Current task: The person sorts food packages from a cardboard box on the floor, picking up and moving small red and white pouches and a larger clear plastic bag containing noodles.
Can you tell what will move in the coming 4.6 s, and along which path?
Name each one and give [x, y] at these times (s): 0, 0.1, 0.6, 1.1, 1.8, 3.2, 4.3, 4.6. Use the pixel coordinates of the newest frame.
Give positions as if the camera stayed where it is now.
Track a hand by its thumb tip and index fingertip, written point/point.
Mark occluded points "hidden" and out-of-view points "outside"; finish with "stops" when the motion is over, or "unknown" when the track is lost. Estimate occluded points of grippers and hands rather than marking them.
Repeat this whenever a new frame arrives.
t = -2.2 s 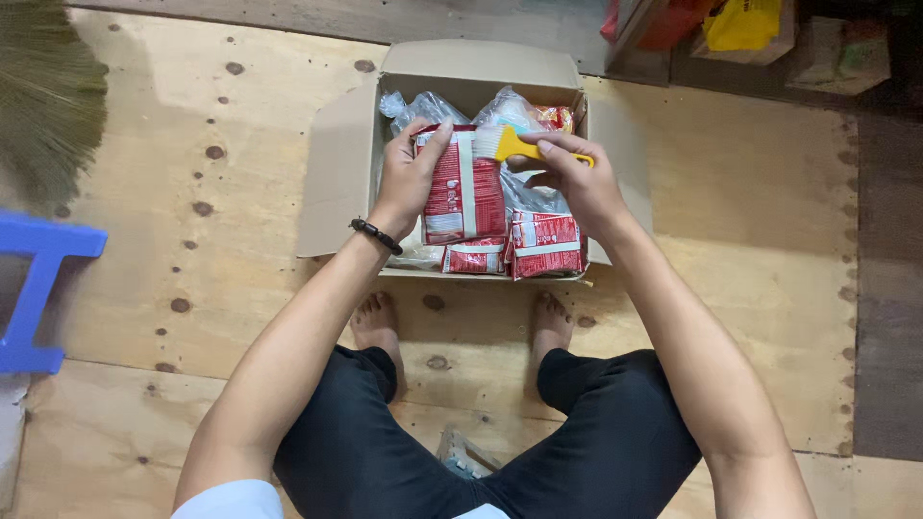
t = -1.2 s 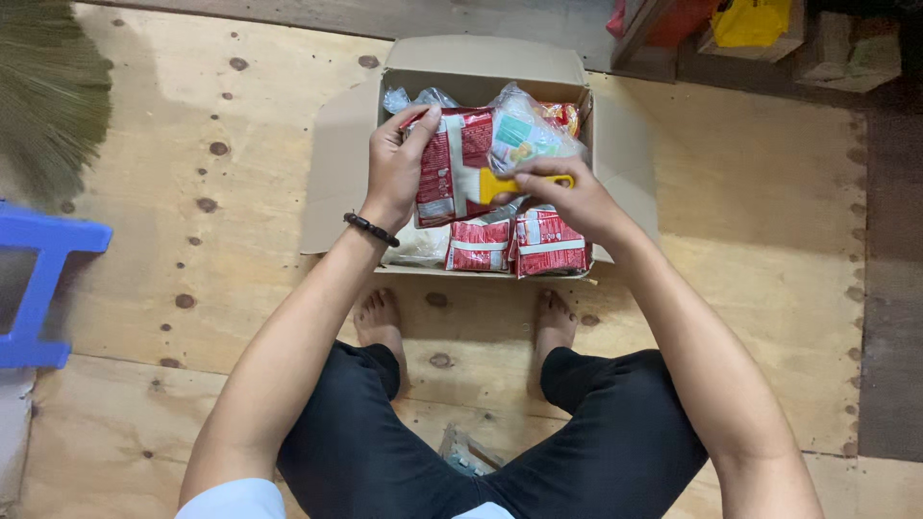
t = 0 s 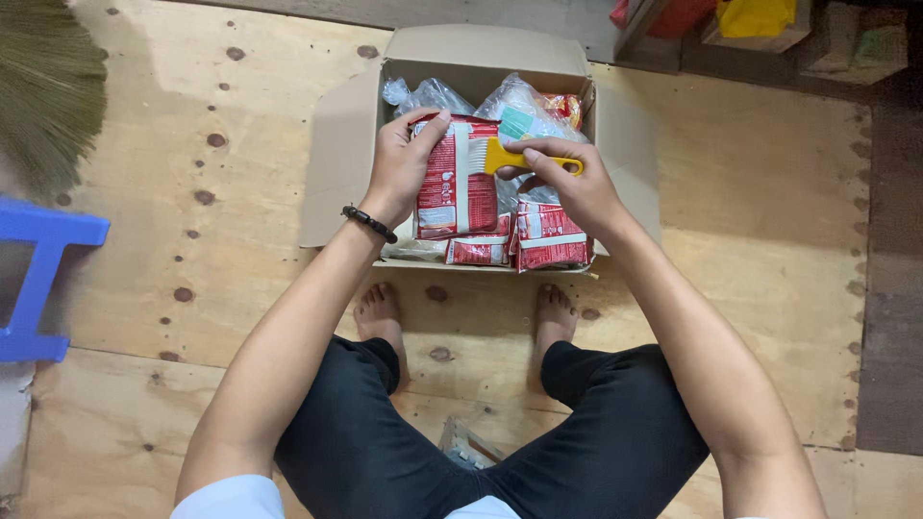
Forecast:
small yellow brush: [512, 159] [513, 157] [510, 159] [520, 148] [499, 165] [501, 142] [495, 174] [491, 193]
red and white pouch: [456, 177] [455, 178] [452, 179] [457, 185] [456, 163] [454, 145] [451, 160] [443, 158]
left hand: [447, 114]/[454, 117] [448, 115]/[454, 119] [450, 119]/[459, 119] [463, 127]/[471, 134] [430, 102]/[435, 103] [414, 90]/[424, 95] [426, 96]/[434, 103] [418, 93]/[425, 101]
right hand: [525, 153]/[504, 143] [527, 152]/[506, 142] [526, 155]/[503, 145] [539, 144]/[517, 133] [510, 160]/[488, 150] [517, 148]/[502, 135] [511, 170]/[490, 167] [502, 188]/[482, 187]

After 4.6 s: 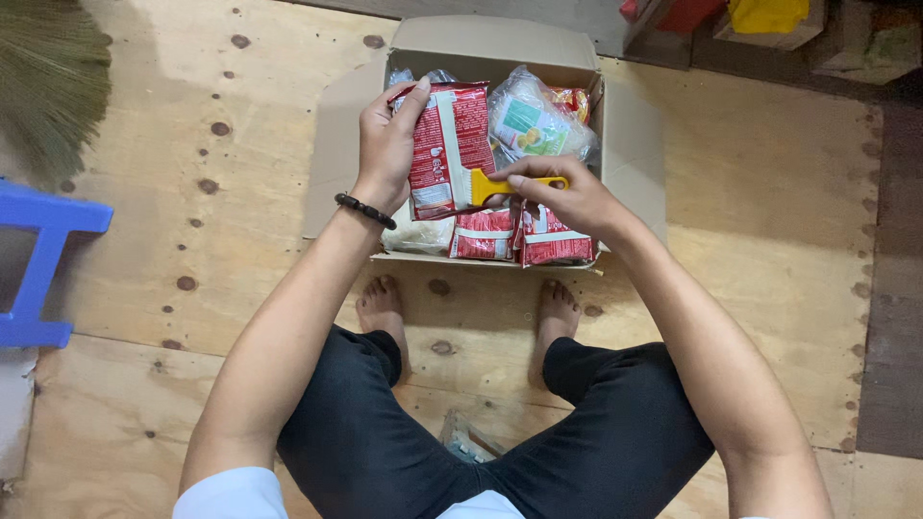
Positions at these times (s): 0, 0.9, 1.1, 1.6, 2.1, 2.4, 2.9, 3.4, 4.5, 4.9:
small yellow brush: [498, 186] [501, 205] [501, 207] [519, 207] [533, 161] [551, 145] [514, 166] [567, 187] [587, 197] [556, 162]
red and white pouch: [450, 150] [449, 152] [450, 153] [456, 148] [460, 150] [489, 132] [462, 135] [444, 184] [416, 226] [416, 226]
red and white pouch: [483, 235] [483, 235] [483, 235] [483, 235] [483, 235] [483, 235] [483, 235] [483, 235] [486, 209] [462, 137]
left hand: [426, 83]/[433, 92] [425, 88]/[430, 95] [430, 87]/[435, 97] [433, 87]/[442, 96] [412, 82]/[426, 94] [496, 129]/[483, 105] [472, 117]/[465, 107] [439, 199]/[440, 173] [478, 239]/[477, 221] [465, 165]/[439, 148]
right hand: [509, 181]/[489, 179] [509, 200]/[491, 202] [509, 202]/[494, 207] [526, 203]/[517, 204] [501, 161]/[502, 169] [503, 159]/[523, 155] [527, 145]/[502, 157] [558, 196]/[550, 186] [578, 196]/[568, 192] [569, 160]/[552, 153]

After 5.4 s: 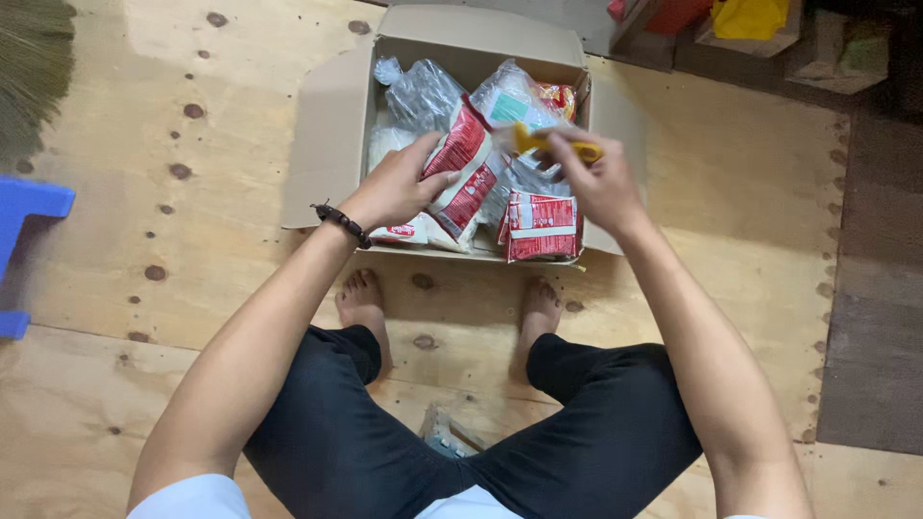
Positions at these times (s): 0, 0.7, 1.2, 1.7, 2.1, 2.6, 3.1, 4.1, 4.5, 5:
small yellow brush: [537, 141] [529, 175] [520, 167] [512, 161] [494, 161] [520, 157] [490, 161] [552, 147] [518, 108] [503, 133]
red and white pouch: [461, 169] [454, 156] [464, 165] [460, 161] [433, 105] [425, 91] [432, 96] [496, 143] [478, 155] [471, 153]
left hand: [453, 176]/[453, 149] [441, 166]/[439, 117] [449, 172]/[453, 125] [450, 172]/[450, 128] [434, 128]/[426, 99] [422, 116]/[400, 78] [428, 122]/[402, 85] [470, 149]/[471, 128] [458, 117]/[484, 104] [477, 145]/[469, 132]
right hand: [548, 142]/[535, 128] [530, 179]/[526, 175] [528, 173]/[521, 174] [516, 168]/[502, 156] [509, 178]/[497, 164] [523, 172]/[518, 165] [502, 173]/[491, 173] [534, 143]/[537, 146] [513, 155]/[500, 136] [515, 148]/[510, 134]

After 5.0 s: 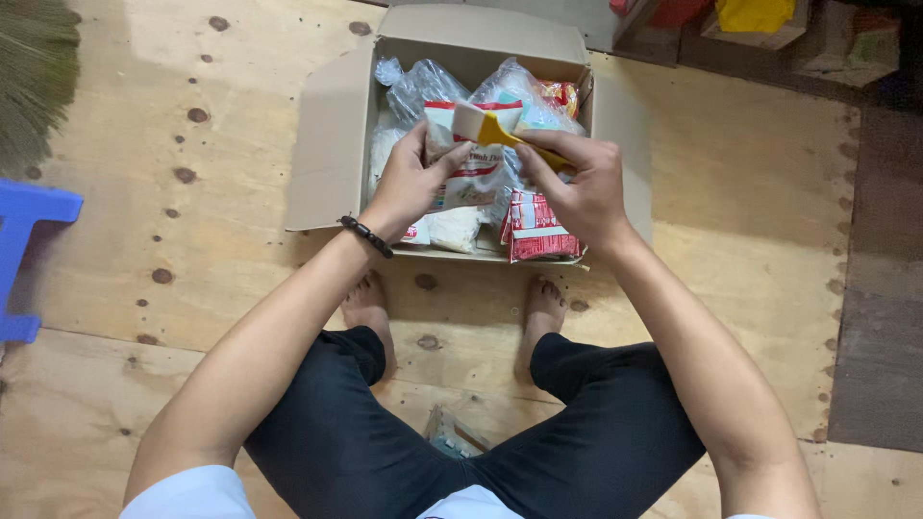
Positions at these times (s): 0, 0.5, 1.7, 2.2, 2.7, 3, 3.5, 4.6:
small yellow brush: [502, 134] [546, 125] [500, 188] [535, 139] [535, 133] [539, 146] [599, 172] [575, 195]
red and white pouch: [470, 154] [456, 136] [434, 143] [432, 124] [426, 75] [451, 120] [454, 128] [454, 128]
red and white pouch: [542, 228] [542, 228] [542, 228] [542, 228] [542, 228] [542, 228] [542, 228] [521, 205]
left hand: [476, 147]/[468, 133] [464, 137]/[455, 111] [440, 122]/[420, 100] [405, 97]/[407, 82] [428, 127]/[385, 89] [427, 147]/[407, 108] [475, 226]/[474, 201] [517, 212]/[496, 200]
right hand: [514, 149]/[509, 134] [555, 129]/[561, 115] [501, 190]/[493, 185] [543, 136]/[530, 133] [546, 129]/[534, 123] [545, 137]/[535, 139] [590, 169]/[580, 164] [530, 215]/[555, 210]

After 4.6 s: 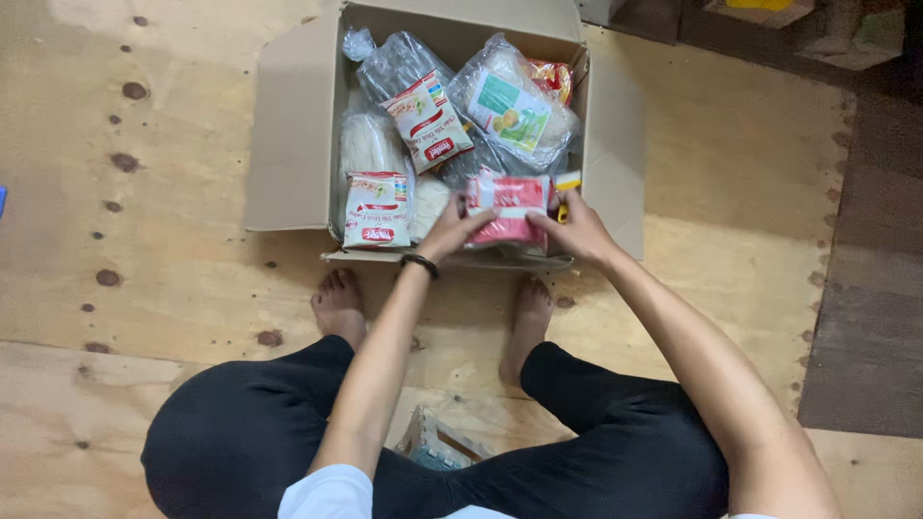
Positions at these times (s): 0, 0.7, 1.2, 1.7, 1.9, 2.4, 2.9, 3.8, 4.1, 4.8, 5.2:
small yellow brush: [565, 198] [543, 186] [544, 188] [562, 192] [563, 193] [565, 191] [560, 194] [557, 194] [568, 192] [597, 186] [610, 163]
red and white pouch: [508, 211] [356, 138] [219, 149] stops
bunch of red and white pouches: [505, 225] [387, 136] [395, 159] stops
clear noodle bag with green label: [430, 206] [430, 206] [430, 206] [441, 202] [443, 204] [444, 207] [438, 202] [491, 190] [487, 194] [483, 189] [470, 174]
left hand: [502, 216]/[479, 199] [402, 167]/[406, 179] [462, 240]/[434, 194] [445, 214]/[440, 215] [443, 218]/[444, 216] [447, 227]/[445, 215] [462, 217]/[460, 212] [463, 161]/[456, 168] [430, 157]/[433, 141] [376, 180]/[424, 163] [439, 202]/[440, 173]
right hand: [517, 219]/[543, 212] [528, 229]/[528, 200] [534, 235]/[534, 211] [550, 238]/[551, 212] [552, 237]/[553, 215] [554, 237]/[554, 210] [551, 240]/[550, 209] [534, 220]/[538, 197] [573, 164]/[528, 178] [558, 160]/[561, 166] [573, 162]/[585, 165]

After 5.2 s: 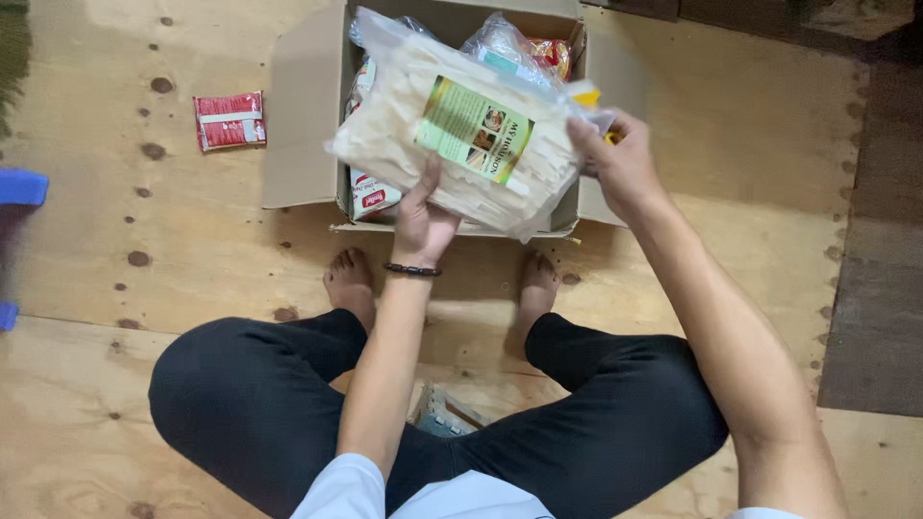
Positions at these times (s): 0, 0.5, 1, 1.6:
small yellow brush: [597, 115] [651, 76] [618, 115] [582, 158]
clear noodle bag with green label: [464, 133] [532, 198] [484, 131] [505, 144]
left hand: [437, 165]/[439, 139] [455, 237]/[464, 206] [462, 218]/[451, 185] [441, 195]/[466, 158]
right hand: [561, 116]/[574, 120] [598, 85]/[608, 100] [605, 125]/[583, 126] [527, 164]/[532, 144]

